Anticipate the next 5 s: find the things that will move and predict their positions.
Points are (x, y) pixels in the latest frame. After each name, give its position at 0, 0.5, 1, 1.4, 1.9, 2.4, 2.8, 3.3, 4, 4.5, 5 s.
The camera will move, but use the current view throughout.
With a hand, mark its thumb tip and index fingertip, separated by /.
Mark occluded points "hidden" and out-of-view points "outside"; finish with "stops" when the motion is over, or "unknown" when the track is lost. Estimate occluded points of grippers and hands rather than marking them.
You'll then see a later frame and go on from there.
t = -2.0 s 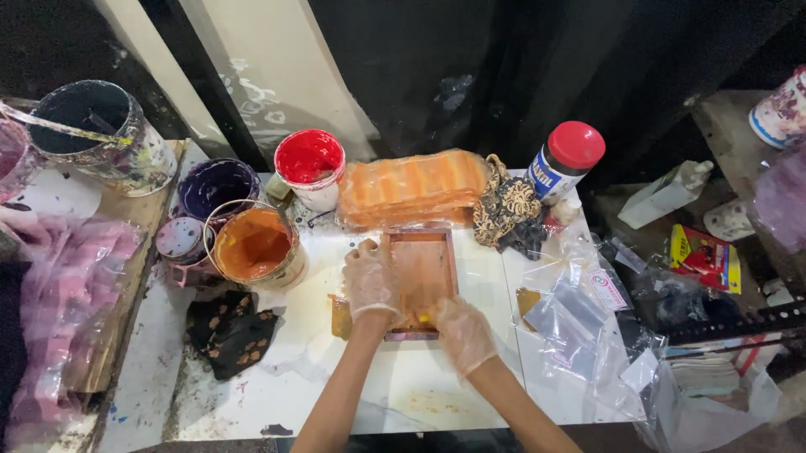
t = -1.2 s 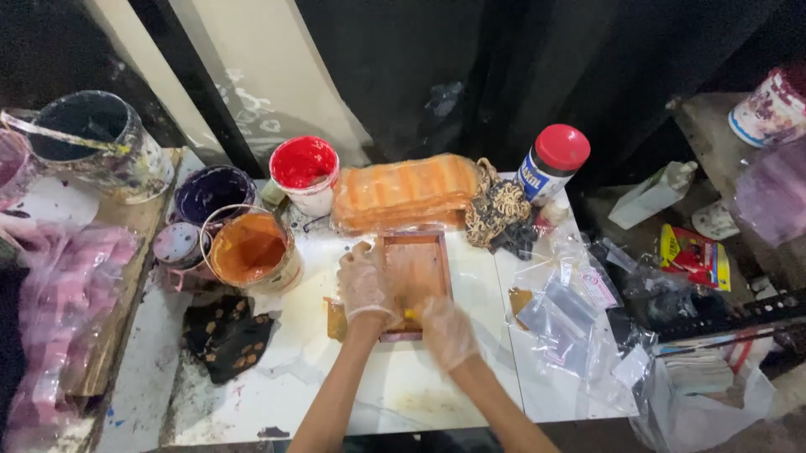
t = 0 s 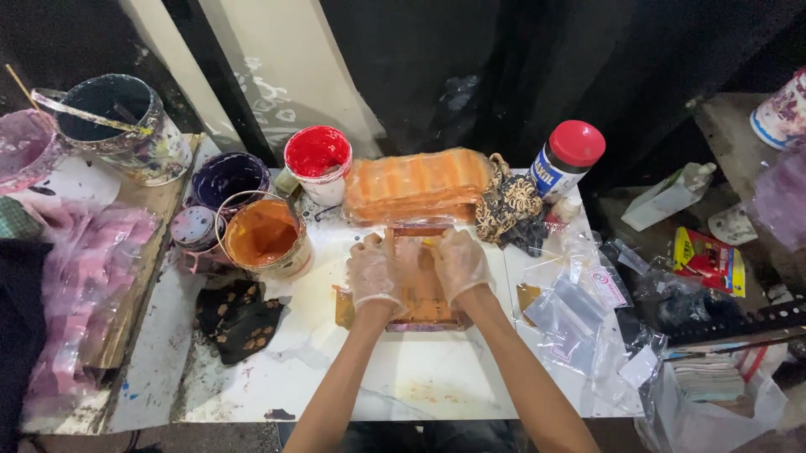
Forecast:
small yellow squeegee: (431, 244) (418, 300) (413, 270) (425, 271) (417, 296) (410, 249) (424, 289) (416, 262) (424, 242) (426, 236) (426, 236)
left hand: (386, 263)/(392, 241) (392, 260)/(396, 238) (394, 256)/(392, 245) (396, 262)/(391, 234) (406, 275)/(393, 235) (400, 261)/(392, 233) (404, 276)/(389, 236) (400, 260)/(392, 243) (403, 261)/(393, 237) (346, 250)/(354, 234) (345, 262)/(336, 241)
right hand: (431, 252)/(439, 252) (434, 302)/(432, 305) (428, 268)/(421, 269) (430, 275)/(443, 274) (432, 297)/(434, 287) (416, 250)/(421, 254) (439, 284)/(441, 292) (436, 261)/(438, 266) (430, 243)/(429, 241) (440, 238)/(443, 229) (430, 261)/(439, 262)

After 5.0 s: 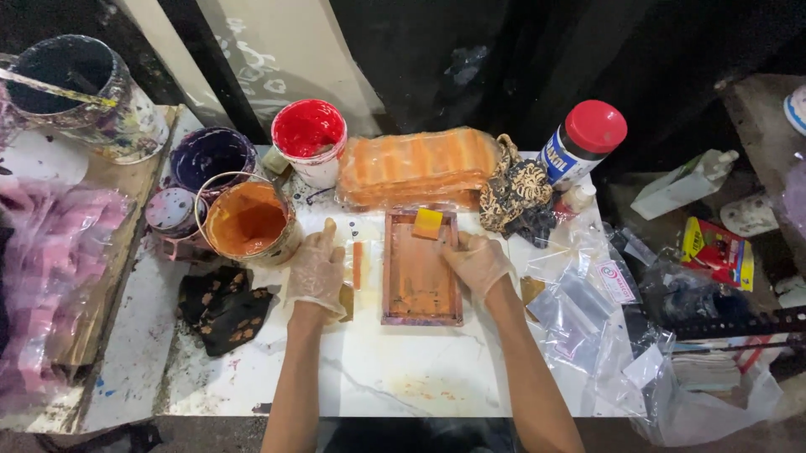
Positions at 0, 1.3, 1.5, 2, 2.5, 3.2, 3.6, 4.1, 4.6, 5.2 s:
wooden screen-printing frame: (422, 267) (508, 243) (475, 251) (442, 265) stops
small yellow squeegee: (427, 224) (522, 192) (485, 206) (448, 224) (452, 224) (450, 226) (453, 223) (447, 222) (437, 280) (423, 234)
clear plastic sheet with orange stripes: (368, 264) (394, 266) (390, 266) (388, 264) (387, 264) (386, 268) (351, 261) stops
left hand: (339, 250)/(330, 228) (340, 252)/(335, 251) (330, 244)/(327, 236) (331, 244)/(325, 232) (331, 245)/(327, 234) (326, 256)/(320, 245) (407, 247)/(403, 227) (418, 258)/(429, 206) (417, 247)/(413, 208) (417, 235)/(410, 203)
right hand: (431, 252)/(440, 252) (535, 225)/(539, 215) (492, 230)/(494, 221) (470, 249)/(470, 253) (470, 250)/(475, 256) (469, 246)/(477, 249) (462, 220)/(462, 211) (448, 229)/(455, 227) (448, 272)/(451, 268) (428, 237)/(429, 240)

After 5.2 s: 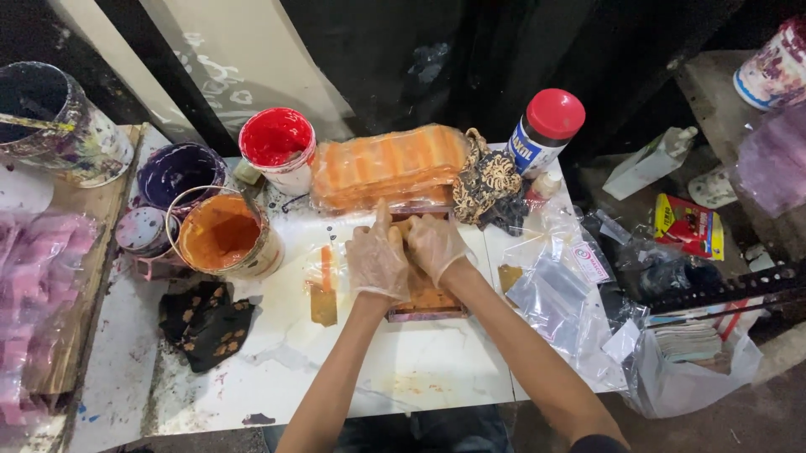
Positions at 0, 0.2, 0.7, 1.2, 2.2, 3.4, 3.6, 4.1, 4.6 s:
small yellow squeegee: (401, 233) (414, 257) (429, 273) (417, 283) (430, 295) (407, 232) (411, 254) (428, 263) (417, 280)
left hand: (392, 235)/(383, 204) (393, 231)/(385, 203) (396, 233)/(393, 211) stops
right hand: (404, 236)/(406, 239) (422, 259)/(420, 261) (439, 253)/(450, 256) (429, 261)/(431, 263) (432, 287)/(437, 293) (414, 237)/(416, 237) (424, 257)/(421, 257) (417, 270)/(440, 268) (433, 284)/(434, 286)

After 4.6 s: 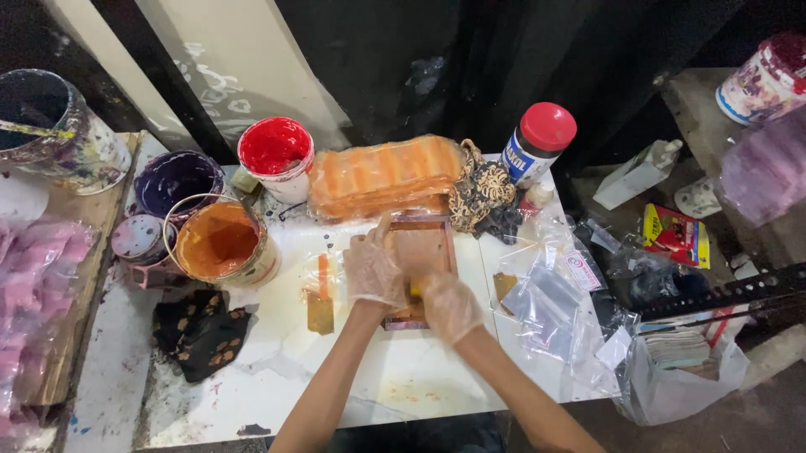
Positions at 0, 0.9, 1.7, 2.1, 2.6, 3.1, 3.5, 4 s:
small yellow squeegee: (416, 287) (423, 300) (415, 300) (411, 234) (422, 300) (419, 221) stops
clear plastic sheet with orange stripes: (327, 273) (327, 273) (327, 273) (327, 273) (327, 273) (327, 273) (327, 273) (364, 273)
left hand: (391, 238)/(393, 218) (390, 243)/(392, 221) (386, 248)/(393, 226) (393, 239)/(395, 230) (391, 242)/(394, 225) (399, 230)/(387, 218) (310, 263)/(313, 261) (296, 268)/(291, 266)
right hand: (432, 291)/(433, 292) (431, 294)/(433, 302) (429, 302)/(432, 304) (421, 238)/(424, 242) (434, 299)/(435, 303) (428, 226)/(428, 220) (457, 234)/(462, 224) (445, 249)/(452, 247)

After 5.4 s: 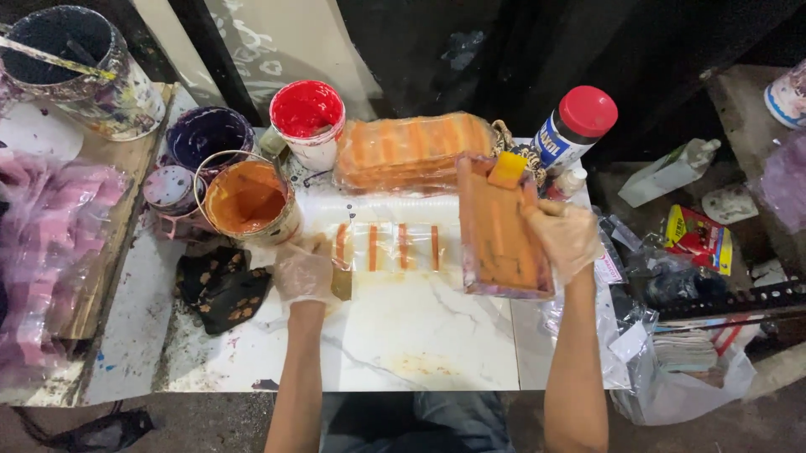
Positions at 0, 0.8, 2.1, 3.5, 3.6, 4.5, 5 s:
wooden screen-printing frame: (502, 226) (451, 248) stops
small yellow squeegee: (508, 170) (454, 198) (452, 198) (423, 275) (425, 282) (454, 262) (452, 228)
clear plastic sheet with orange stripes: (388, 247) (377, 249) (372, 247) (357, 245) stops
left hand: (333, 243)/(321, 247) (311, 241)/(310, 235) (306, 244)/(302, 244) (411, 221)/(421, 207) (414, 223)/(421, 207) (418, 226)/(431, 205) (417, 219)/(426, 204)
right hand: (525, 213)/(531, 205) (469, 228)/(473, 224) (467, 229)/(478, 239) (431, 273)/(435, 276) (427, 282)/(430, 285) (459, 227)/(468, 225) (464, 234)/(464, 237)

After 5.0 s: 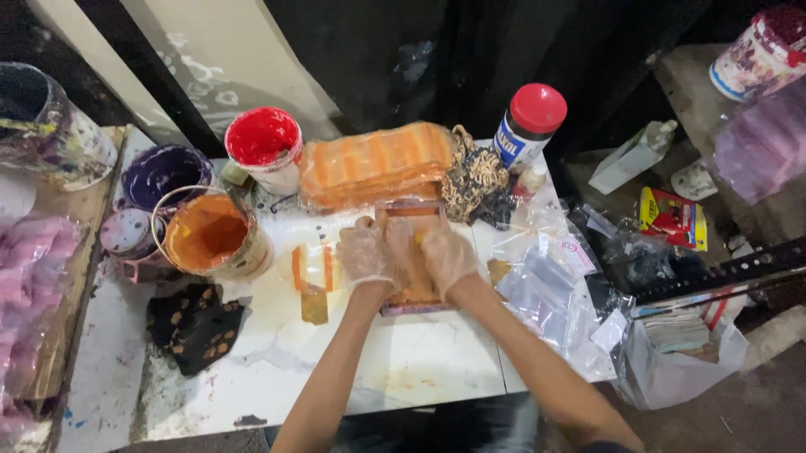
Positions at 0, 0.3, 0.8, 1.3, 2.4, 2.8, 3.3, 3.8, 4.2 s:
small yellow squeegee: (421, 238) (410, 288) (404, 247) (425, 248) (405, 255) (420, 274) (415, 247) (410, 255) (412, 275)
left hand: (379, 235)/(386, 219) (383, 235)/(397, 217) (386, 233)/(395, 218) (384, 232)/(389, 222) (397, 234)/(389, 221) (384, 238)/(389, 222) (386, 221)/(381, 220) stops
right hand: (434, 243)/(434, 245) (425, 282)/(432, 288) (414, 239)/(413, 246) (430, 256)/(443, 254) (416, 256)/(410, 258) (441, 275)/(441, 281) (423, 249)/(427, 246) (426, 248)/(428, 232) (428, 279)/(419, 285)

